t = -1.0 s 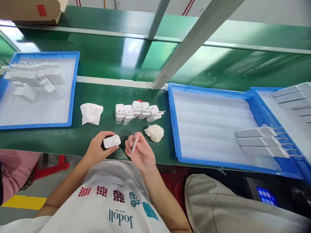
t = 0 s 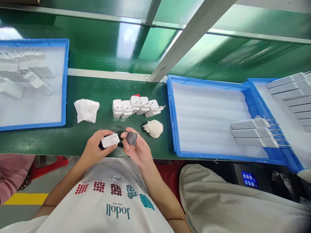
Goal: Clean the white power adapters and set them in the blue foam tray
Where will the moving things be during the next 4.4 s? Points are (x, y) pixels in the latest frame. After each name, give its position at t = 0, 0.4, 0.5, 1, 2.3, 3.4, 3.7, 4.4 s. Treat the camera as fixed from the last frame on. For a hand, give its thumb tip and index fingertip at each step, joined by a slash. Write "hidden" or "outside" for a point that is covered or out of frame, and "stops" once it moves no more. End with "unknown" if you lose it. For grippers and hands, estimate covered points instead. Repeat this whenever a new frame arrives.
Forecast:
white power adapter: (110, 140) (110, 141) (110, 141) (110, 141) (113, 143) (111, 142) (61, 121) (16, 106)
small red and grey square pad: (132, 138) (129, 138) (126, 138) (121, 140) (122, 138) (127, 132) (125, 135) (129, 133)
left hand: (114, 144)/(113, 135) (114, 144)/(113, 135) (114, 144)/(113, 135) (115, 144)/(114, 135) (117, 143)/(118, 137) (115, 146)/(114, 136) (68, 123)/(54, 116) (48, 113)/(25, 99)
right hand: (135, 135)/(126, 129) (130, 135)/(126, 134) (128, 135)/(125, 135) (121, 136)/(119, 137) (121, 134)/(122, 139) (128, 127)/(129, 130) (121, 131)/(124, 130) (116, 116)/(110, 107)

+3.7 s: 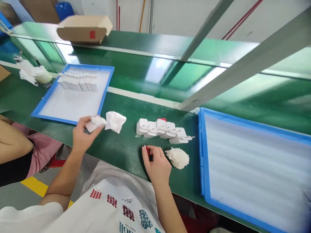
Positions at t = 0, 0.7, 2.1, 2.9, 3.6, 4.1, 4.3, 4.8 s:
white power adapter: (96, 123) (69, 104) stops
white power adapter: (142, 127) (140, 124) (136, 156) (136, 158) (145, 158) (147, 163) (146, 166) (112, 134)
small red and grey square pad: (147, 151) (159, 153) stops
crumpled cream wad: (178, 157) (178, 157) (178, 157) (183, 157) (189, 159) (189, 159) (189, 159) (179, 154)
left hand: (101, 125)/(92, 118) (90, 114)/(80, 101) (142, 159)/(137, 150) (137, 170)/(136, 144) (134, 154)/(145, 143) unknown
right hand: (143, 147)/(145, 147) (141, 132)/(137, 122) (147, 159)/(146, 160) (184, 161)/(189, 157) (146, 160)/(146, 161) (152, 163)/(150, 164) (163, 172)/(157, 171) (187, 156)/(188, 158)

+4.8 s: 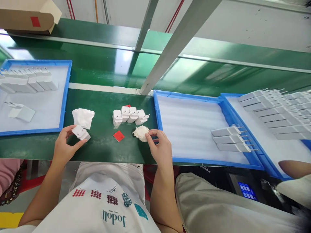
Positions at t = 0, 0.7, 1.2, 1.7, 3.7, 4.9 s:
white power adapter: (81, 133) (72, 134) stops
white power adapter: (117, 118) (113, 123) (104, 144) (106, 144) (107, 147) (101, 145)
left hand: (85, 138)/(76, 125) (75, 142)/(65, 131) (112, 151)/(106, 139) (111, 150)/(105, 138) unknown
right hand: (148, 133)/(149, 134) (115, 128)/(119, 118) (114, 142)/(111, 141) (116, 141)/(115, 142) (113, 144)/(112, 146) (146, 130)/(148, 130)

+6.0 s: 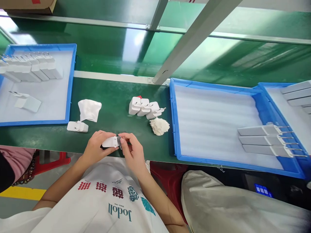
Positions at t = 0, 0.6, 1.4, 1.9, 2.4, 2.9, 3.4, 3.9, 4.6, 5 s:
white power adapter: (78, 127) (78, 127) (78, 127) (78, 127) (78, 127) (42, 110) (37, 106) (14, 88) (10, 86) (10, 86)
white power adapter: (110, 142) (111, 144) (112, 144) (113, 144) (82, 138) (54, 113) (47, 109) (24, 90) (18, 86) (18, 86)
white power adapter: (135, 106) (135, 106) (135, 106) (135, 106) (135, 106) (135, 106) (135, 106) (135, 106) (117, 123) (107, 130)
small red and grey square pad: (120, 142) (120, 143) (129, 134) (132, 130) (133, 133) (133, 135) (133, 135) (134, 136) (137, 133) (137, 133)
left hand: (116, 144)/(115, 137) (117, 144)/(118, 137) (117, 145)/(117, 137) (117, 146)/(117, 139) (86, 140)/(81, 133) (61, 115)/(31, 99) (51, 110)/(15, 97) (19, 80)/outside (101, 132)/(97, 111) (114, 137)/(103, 129)
right hand: (123, 138)/(118, 136) (121, 140)/(121, 143) (129, 131)/(129, 135) (133, 125)/(132, 126) (128, 131)/(131, 125) (130, 133)/(131, 127) (130, 133)/(131, 127) (131, 132)/(131, 126) (120, 131)/(110, 116) (119, 136)/(119, 128)

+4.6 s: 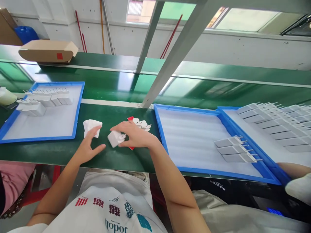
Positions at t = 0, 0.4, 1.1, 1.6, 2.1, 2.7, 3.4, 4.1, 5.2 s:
white power adapter: (116, 138) (108, 145) (114, 150) (115, 153) (117, 155) (121, 153) (119, 150) (109, 150) (112, 154)
small red and grey square pad: (132, 148) (132, 148) (132, 148) (132, 148) (132, 148) (132, 148) (132, 148) (131, 144) (118, 147)
left hand: (103, 144)/(101, 127) (114, 149)/(105, 142) (120, 151)/(110, 146) (120, 153)/(115, 146) (124, 163)/(119, 146) (116, 154)/(123, 143) (120, 157)/(118, 136) (114, 154)/(108, 145) (118, 155)/(117, 149)
right hand: (119, 143)/(111, 131) (119, 145)/(118, 138) (123, 147)/(122, 148) (151, 141)/(151, 144) (136, 146)/(133, 142) (126, 151)/(124, 152) (154, 139)/(153, 140) (129, 145)/(133, 139) (121, 147)/(119, 148)

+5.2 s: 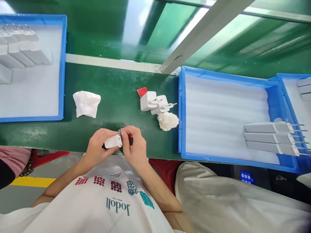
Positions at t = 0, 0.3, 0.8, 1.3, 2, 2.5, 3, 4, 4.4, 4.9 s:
white power adapter: (113, 142) (115, 142) (94, 132) (81, 128) stops
white power adapter: (148, 101) (148, 101) (148, 101) (133, 116) (124, 138) (125, 139) (118, 139) (123, 146) (123, 148) (125, 158)
small red and grey square pad: (121, 135) (128, 137) (120, 137) (120, 137) hidden hidden hidden hidden hidden hidden
crumpled cream wad: (168, 120) (168, 120) (168, 120) (168, 120) (168, 120) (168, 120) (169, 123) (183, 134) stops
left hand: (120, 143)/(120, 137) (120, 144)/(120, 136) (102, 132)/(97, 124) (104, 147)/(101, 140) (129, 145)/(118, 130) (130, 148)/(119, 132) (116, 140)/(116, 124) (116, 146)/(127, 123) (115, 149)/(124, 126) (118, 141)/(137, 154)
right hand: (125, 135)/(122, 136) (132, 137)/(134, 134) (143, 115)/(144, 107) (142, 122)/(138, 118) (138, 141)/(137, 145) (140, 143)/(140, 147) (184, 123)/(179, 124) (127, 151)/(127, 152) (129, 153)/(129, 157) (137, 162)/(134, 159)

